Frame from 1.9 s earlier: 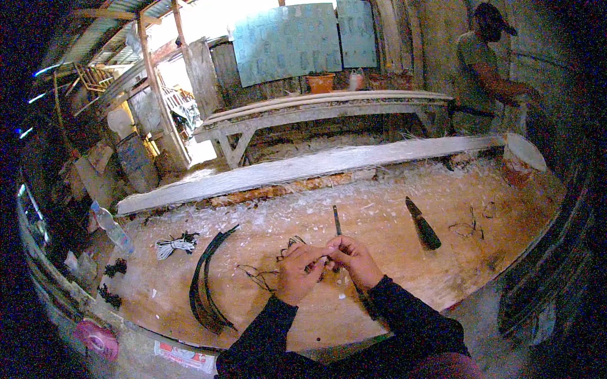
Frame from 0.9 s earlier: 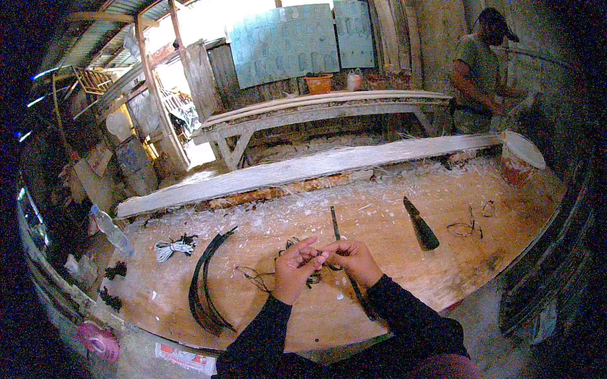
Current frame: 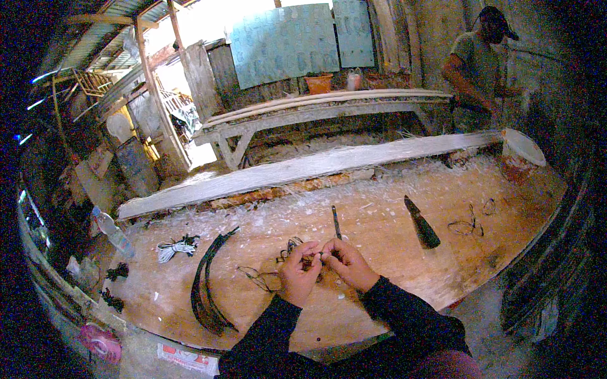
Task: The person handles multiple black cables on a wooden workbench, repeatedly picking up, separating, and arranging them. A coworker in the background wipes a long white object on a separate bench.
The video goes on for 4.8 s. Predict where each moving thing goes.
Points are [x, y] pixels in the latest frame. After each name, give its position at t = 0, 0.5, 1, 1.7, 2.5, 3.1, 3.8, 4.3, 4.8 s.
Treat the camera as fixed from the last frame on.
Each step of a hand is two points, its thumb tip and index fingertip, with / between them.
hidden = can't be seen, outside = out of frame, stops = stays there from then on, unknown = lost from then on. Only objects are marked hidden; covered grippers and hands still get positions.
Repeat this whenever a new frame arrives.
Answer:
thin black cable loop: [319, 256] [321, 254] [321, 254] [321, 256] [312, 251] [330, 245] [322, 251] [336, 251] [305, 250]
left hand: [319, 257]/[314, 244] [319, 253]/[318, 249] [319, 256]/[317, 250] [317, 256]/[317, 255] [305, 247]/[298, 234] [318, 259]/[312, 241] [315, 255]/[305, 234] [328, 270]/[326, 253] [281, 243]/[277, 241]
right hand: [323, 257]/[324, 257] [328, 253]/[327, 256] [328, 253]/[324, 254] [323, 257]/[329, 249] [320, 264]/[318, 248] [345, 236]/[342, 233] [336, 246]/[341, 233] [349, 233]/[347, 225] [327, 267]/[323, 265]

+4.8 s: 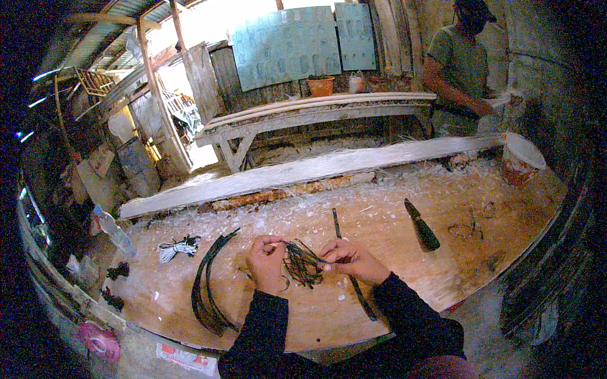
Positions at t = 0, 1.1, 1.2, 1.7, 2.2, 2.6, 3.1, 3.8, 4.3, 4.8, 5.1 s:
thin black cable loop: [305, 251] [336, 257] [344, 262] [316, 244] [301, 263] [319, 243] [341, 266] [303, 253] [317, 255] [336, 255] [332, 249]
left hand: [282, 244]/[278, 242] [329, 274]/[326, 273] [335, 284]/[331, 281] [299, 245]/[293, 247] [288, 244]/[286, 243] [316, 257]/[313, 258] [334, 289]/[328, 286] [285, 242]/[282, 241] [305, 251]/[302, 249] [327, 271]/[326, 269] [319, 264]/[314, 265]
right hand: [327, 268]/[323, 267] [344, 244]/[347, 242] [350, 237]/[352, 233] [341, 243]/[339, 241] [321, 289]/[316, 283] [327, 267]/[334, 266] [346, 241]/[350, 239] [326, 267]/[324, 266] [332, 272]/[333, 266] [343, 244]/[343, 237] [348, 235]/[345, 225]

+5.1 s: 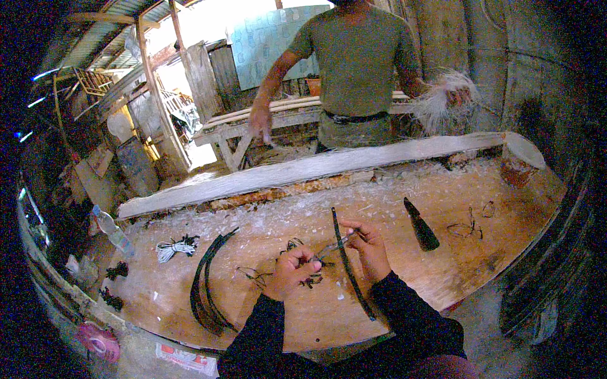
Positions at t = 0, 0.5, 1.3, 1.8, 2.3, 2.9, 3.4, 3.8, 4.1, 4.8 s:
thin black cable loop: [331, 248] [299, 259] [334, 265] [325, 249] [300, 258] [320, 253] [338, 265] [336, 257] [318, 245] [309, 266]
left hand: [319, 263]/[313, 265] [285, 243]/[283, 241] [327, 275]/[322, 272] [314, 259]/[304, 262] [293, 243]/[287, 246] [318, 259]/[313, 260] [334, 286]/[331, 284] [331, 278]/[323, 279] [302, 249]/[298, 252] [300, 250]/[298, 251]
right hand: [348, 234]/[344, 225] [324, 277]/[313, 277] [336, 252]/[339, 251] [339, 242]/[337, 236] [322, 279]/[316, 278] [331, 263]/[335, 261] [339, 245]/[345, 246] [342, 238]/[341, 236] [338, 245]/[339, 243] [324, 286]/[323, 283]

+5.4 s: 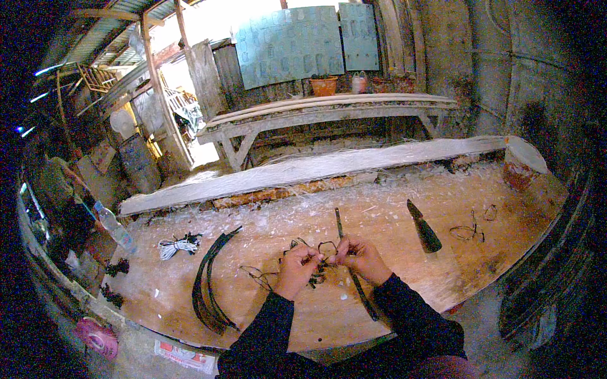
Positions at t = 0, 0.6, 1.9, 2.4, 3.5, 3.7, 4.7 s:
thin black cable loop: [327, 250] [346, 260] [302, 245] [304, 252] [341, 255] [339, 254] [293, 253]
left hand: [320, 257]/[317, 257] [343, 278]/[346, 278] [291, 238]/[284, 241] [300, 246]/[300, 247] [343, 280]/[342, 277] [343, 281]/[341, 281] [279, 235]/[279, 239]
right hand: [334, 259]/[344, 258] [345, 243]/[351, 242] [329, 248]/[325, 253] [321, 267]/[321, 268] [336, 236]/[338, 234] [333, 237]/[333, 235] [309, 270]/[312, 268]

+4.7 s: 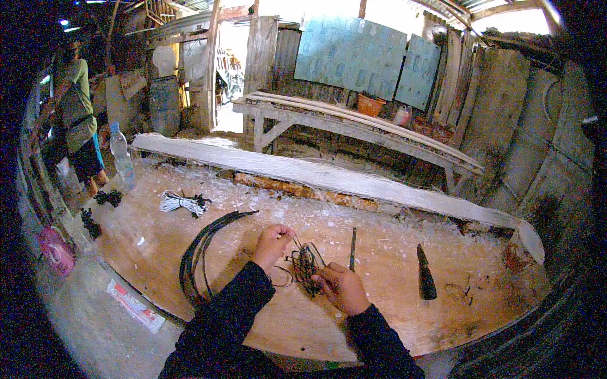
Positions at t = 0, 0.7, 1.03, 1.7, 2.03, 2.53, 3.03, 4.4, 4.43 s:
thin black cable loop: [304, 256] [322, 265] [322, 265] [322, 265] [322, 265] [322, 265] [322, 265] hidden hidden
long flat black strip: [353, 283] [353, 283] [353, 284] [350, 277] [347, 277] [335, 262] [340, 240] [347, 221] [345, 223]
left hand: [294, 233]/[292, 236] [297, 242]/[294, 236] [296, 238]/[294, 226] [305, 247]/[306, 239] [315, 258]/[323, 246] [305, 246]/[313, 237] [287, 237]/[300, 223] [322, 262]/[322, 264] [323, 261]/[322, 264]
right hand: [317, 278]/[320, 277] [343, 267]/[347, 266] [352, 275]/[357, 269] [351, 275]/[353, 265] [344, 269]/[347, 259] [339, 268]/[336, 262] [382, 246]/[375, 257] [351, 259]/[350, 259] [347, 260]/[347, 260]

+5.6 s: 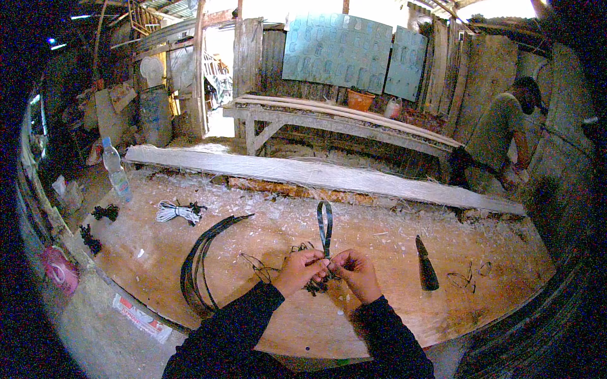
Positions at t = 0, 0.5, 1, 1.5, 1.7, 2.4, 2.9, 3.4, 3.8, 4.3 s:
long flat black strip: [324, 226] [310, 230] [307, 230] [298, 236] [299, 234] [320, 244] [333, 232] [333, 228] [340, 229] [350, 238]
left hand: [327, 263]/[329, 265] [321, 256]/[320, 258] [321, 257]/[319, 259] [322, 257]/[321, 259] [321, 257]/[321, 258] [323, 258]/[317, 257] [327, 264]/[321, 263] stops

